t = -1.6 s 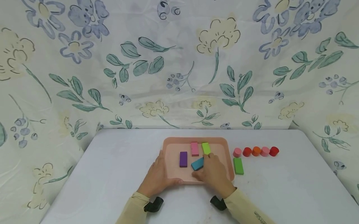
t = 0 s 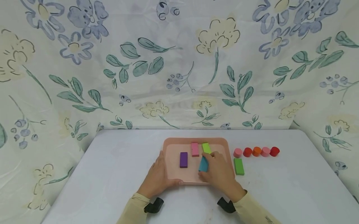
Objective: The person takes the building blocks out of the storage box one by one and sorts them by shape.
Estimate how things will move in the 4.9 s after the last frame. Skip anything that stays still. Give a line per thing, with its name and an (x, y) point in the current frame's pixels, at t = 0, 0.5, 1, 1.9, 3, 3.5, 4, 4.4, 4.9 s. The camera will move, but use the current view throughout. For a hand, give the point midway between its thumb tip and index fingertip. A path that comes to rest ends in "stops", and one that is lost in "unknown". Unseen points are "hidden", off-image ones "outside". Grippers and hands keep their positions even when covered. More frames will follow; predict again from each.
blue rectangular block: (204, 164) (210, 164) (216, 163) (229, 163) (239, 161) (243, 162) (247, 162) stops
right hand: (192, 163) (199, 164) (204, 164) (216, 164) (226, 162) (231, 162) (235, 162) (237, 163) (238, 164)

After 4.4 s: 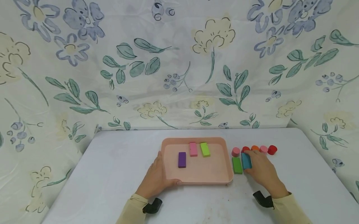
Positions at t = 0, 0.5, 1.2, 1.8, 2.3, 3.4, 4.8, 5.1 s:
right hand: (235, 162) (236, 163) (236, 165) (236, 162) (232, 159) (211, 145) (195, 144) (192, 147)

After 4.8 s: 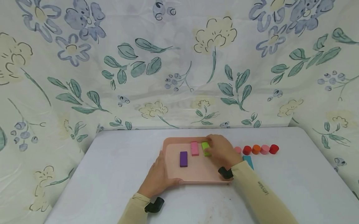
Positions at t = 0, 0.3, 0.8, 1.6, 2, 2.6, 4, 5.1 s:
lime green rectangular block: (206, 149) (206, 148) (206, 149) (207, 147) (210, 146) (218, 148) (237, 157) (251, 159)
right hand: (196, 144) (194, 146) (193, 149) (196, 148) (199, 146) (206, 148) (224, 157) (238, 161)

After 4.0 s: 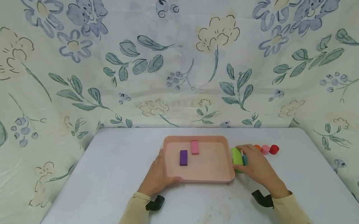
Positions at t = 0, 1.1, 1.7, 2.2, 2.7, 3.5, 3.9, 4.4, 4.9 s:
lime green rectangular block: (237, 157) (251, 159) (255, 160) (257, 161) stops
right hand: (224, 157) (238, 161) (242, 161) (245, 162) (245, 162) (246, 163) (246, 161) (241, 156) (232, 154)

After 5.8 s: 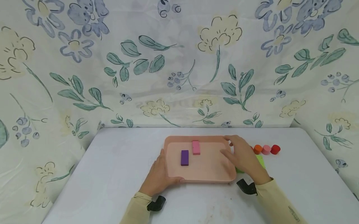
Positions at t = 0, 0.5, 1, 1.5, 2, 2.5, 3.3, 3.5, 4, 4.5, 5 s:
pink rectangular block: (196, 147) (196, 147) (196, 147) (196, 147) (196, 147) (196, 147) (195, 148) (195, 147) (199, 145) (205, 144) (217, 148)
right hand: (213, 144) (203, 139) (193, 139) (189, 142) (184, 145) (184, 149) (184, 148) (185, 147) (188, 145) (194, 145) (205, 147)

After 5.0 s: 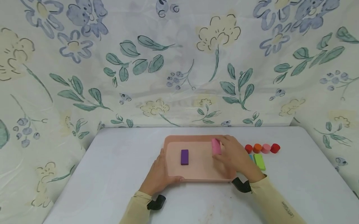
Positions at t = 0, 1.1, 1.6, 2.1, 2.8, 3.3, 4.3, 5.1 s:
pink rectangular block: (217, 147) (240, 153) (249, 156) (257, 158) (266, 159) (269, 160) stops
right hand: (204, 146) (228, 153) (237, 156) (245, 159) (253, 159) (257, 160) (258, 162) (251, 157)

